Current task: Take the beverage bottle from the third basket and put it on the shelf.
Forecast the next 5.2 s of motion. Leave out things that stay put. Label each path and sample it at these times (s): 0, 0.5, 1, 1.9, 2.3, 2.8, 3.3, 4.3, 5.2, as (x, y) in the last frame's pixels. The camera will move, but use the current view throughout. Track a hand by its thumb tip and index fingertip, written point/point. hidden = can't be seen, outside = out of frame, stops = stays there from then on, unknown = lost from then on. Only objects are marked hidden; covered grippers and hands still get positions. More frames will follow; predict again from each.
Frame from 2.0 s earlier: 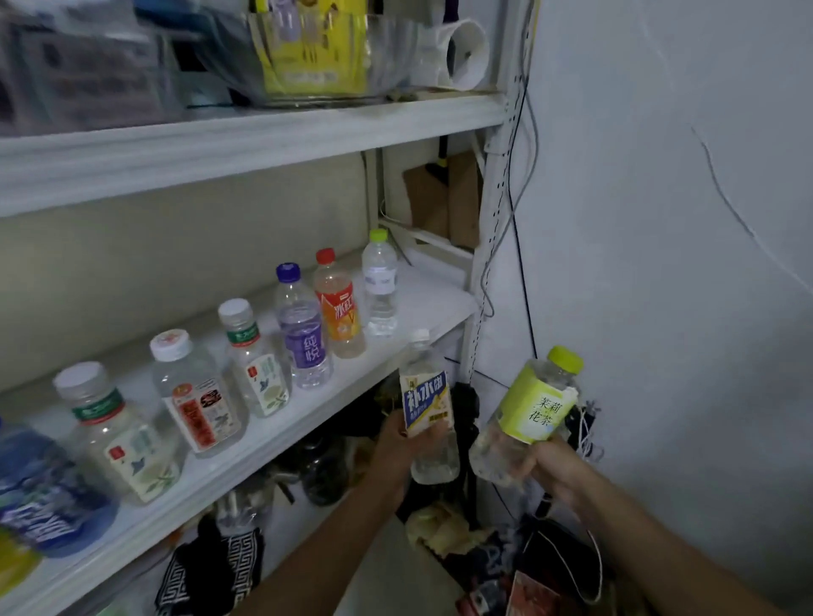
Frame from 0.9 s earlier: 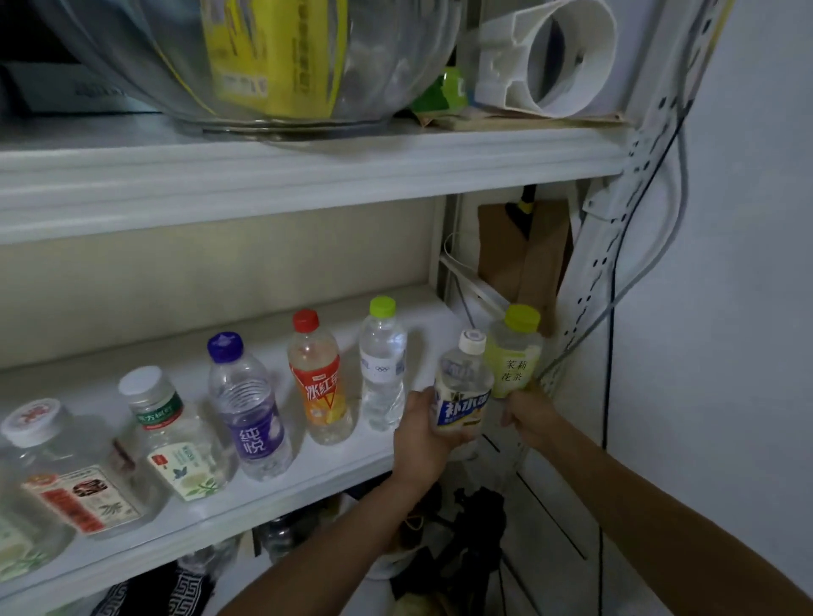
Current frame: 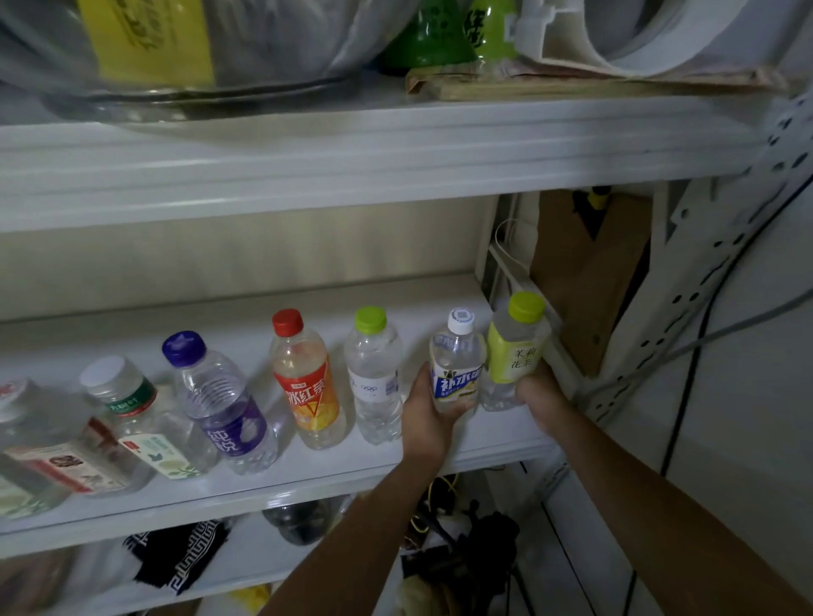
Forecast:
left hand: (471, 406)/(449, 369) (465, 399)/(436, 366) (429, 522)/(409, 450) unknown
right hand: (512, 376)/(516, 357) (510, 379)/(515, 351) (486, 459)/(515, 426) outside unknown

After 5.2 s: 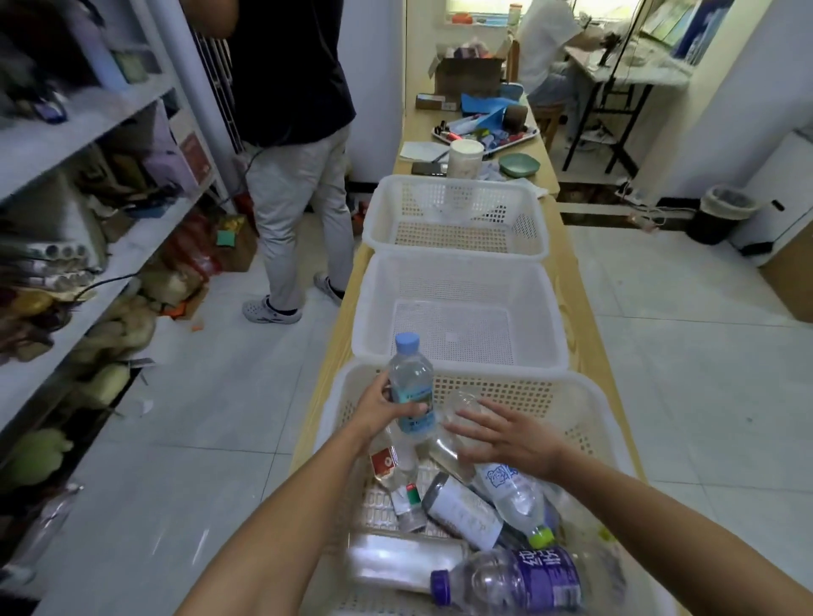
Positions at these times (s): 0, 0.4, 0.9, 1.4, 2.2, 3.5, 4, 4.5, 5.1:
small bottle with light blue cap and label: (412, 387) (373, 409) (405, 437) (412, 457) (503, 558) hidden hidden hidden hidden
green-capped water bottle with bold blue characters: (502, 478) (500, 473) (543, 406) (526, 468) outside hidden hidden hidden hidden
left hand: (426, 413)/(414, 379) (383, 415)/(382, 402) (418, 447)/(414, 430) (420, 462)/(420, 448) (509, 565)/(527, 556) unknown
right hand: (517, 455)/(465, 450) (523, 455)/(493, 429) (518, 434)/(558, 411) (498, 455)/(498, 438) outside unknown

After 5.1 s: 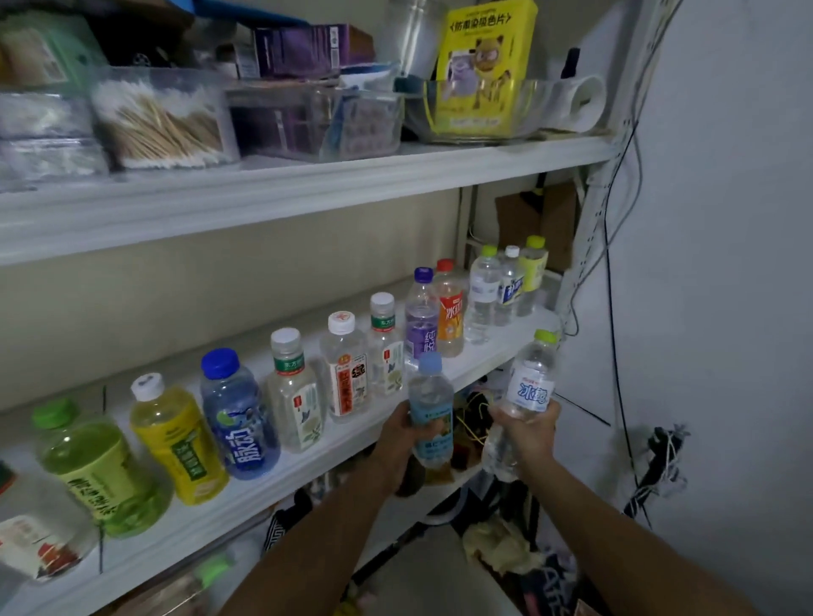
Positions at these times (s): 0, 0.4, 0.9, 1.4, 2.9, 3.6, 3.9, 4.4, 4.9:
small bottle with light blue cap and label: (431, 413) (476, 353) (478, 331) (470, 327) (466, 327) stops
green-capped water bottle with bold blue characters: (522, 404) (533, 325) (516, 301) (503, 305) (491, 299) (485, 299) (481, 295) stops
green-capped water bottle with pale label: (481, 295) (481, 295) (481, 295) (481, 295) (481, 295) (457, 270) (454, 263) stops
red-capped iced tea bottle: (447, 310) (447, 310) (447, 310) (447, 310) (447, 310) (447, 310) (447, 310) (447, 310) (442, 288)
left hand: (443, 428)/(437, 406) (489, 366)/(470, 349) (491, 343)/(471, 330) (479, 342)/(454, 328) (472, 257)/(458, 237) (464, 251)/(450, 245) (462, 245)/(450, 236) (457, 234)/(438, 225) (438, 266)/(430, 260)
right hand: (491, 409)/(530, 400) (502, 341)/(532, 323) (492, 326)/(510, 299) (491, 353)/(491, 321) (477, 341)/(478, 314) (481, 348)/(481, 323) (473, 339)/(476, 317) (479, 344)/(487, 317) (459, 356)/(465, 337)

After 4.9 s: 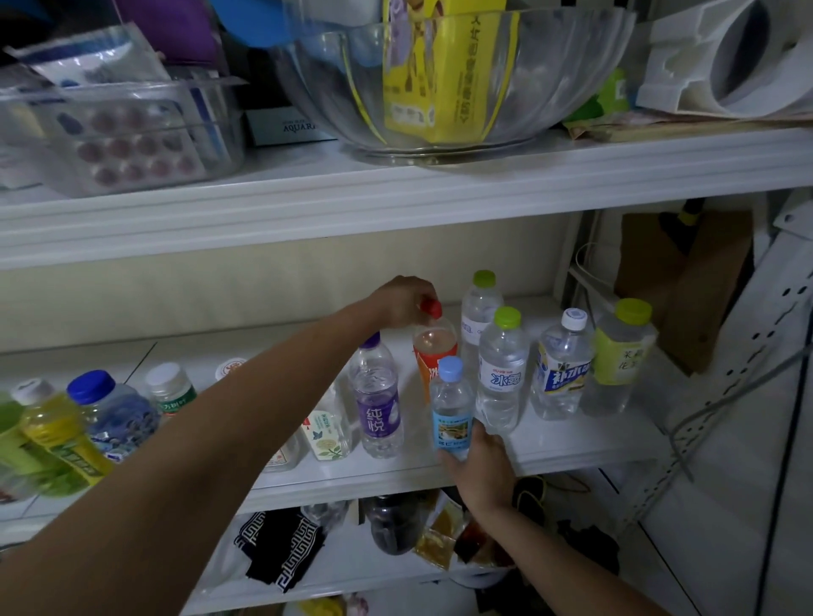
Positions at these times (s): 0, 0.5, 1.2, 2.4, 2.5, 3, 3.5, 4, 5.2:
small bottle with light blue cap and label: (451, 411) (446, 398) (447, 395) hidden hidden hidden hidden hidden hidden
left hand: (429, 320)/(430, 306) (424, 305)/(421, 293) (391, 289)/(381, 267) unknown
right hand: (436, 448)/(465, 422) (432, 433)/(463, 412) (458, 473)/(474, 426) unknown

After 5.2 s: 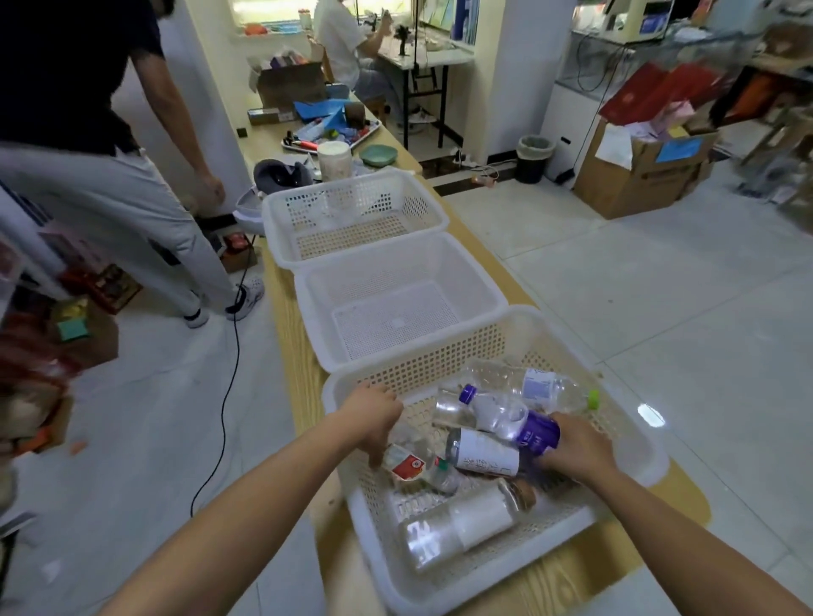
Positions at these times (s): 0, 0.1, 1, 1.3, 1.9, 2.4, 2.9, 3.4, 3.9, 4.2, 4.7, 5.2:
clear tea bottle with green neck band: (410, 462) (408, 462) (492, 468) outside hidden hidden hidden hidden hidden hidden hidden hidden
water bottle with purple cap and label: (521, 425) (520, 420) (588, 537) outside hidden hidden hidden hidden hidden hidden hidden hidden
left hand: (381, 461)/(388, 416) (380, 463)/(375, 421) (487, 527)/(503, 468) outside unknown
right hand: (529, 464)/(538, 433) (516, 461)/(530, 434) (559, 553)/(561, 526) outside unknown

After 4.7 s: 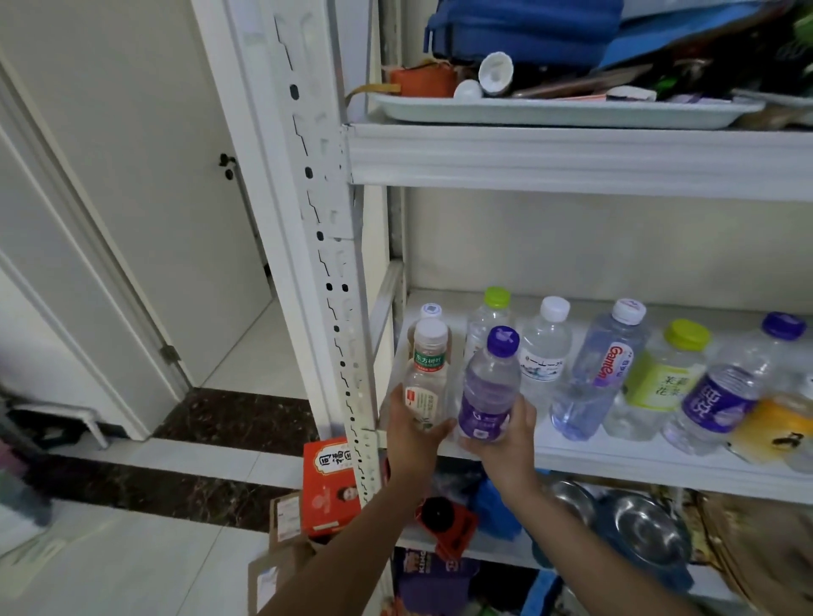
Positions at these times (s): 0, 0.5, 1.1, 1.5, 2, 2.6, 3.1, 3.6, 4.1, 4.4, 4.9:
clear tea bottle with green neck band: (426, 378) (424, 369) (427, 355) (426, 358) (428, 355) (428, 355) hidden hidden hidden hidden hidden
water bottle with purple cap and label: (489, 390) (485, 369) (482, 353) (482, 352) (482, 352) (482, 352) hidden hidden hidden hidden hidden
left hand: (455, 423)/(417, 390) (454, 405)/(413, 377) (456, 390)/(412, 363) (447, 408)/(410, 374) (437, 476)/(402, 415) outside unknown
right hand: (451, 438)/(492, 391) (451, 414)/(485, 376) (453, 399)/(483, 361) (450, 398)/(484, 361) (467, 450)/(493, 411) outside/(423, 546) unknown

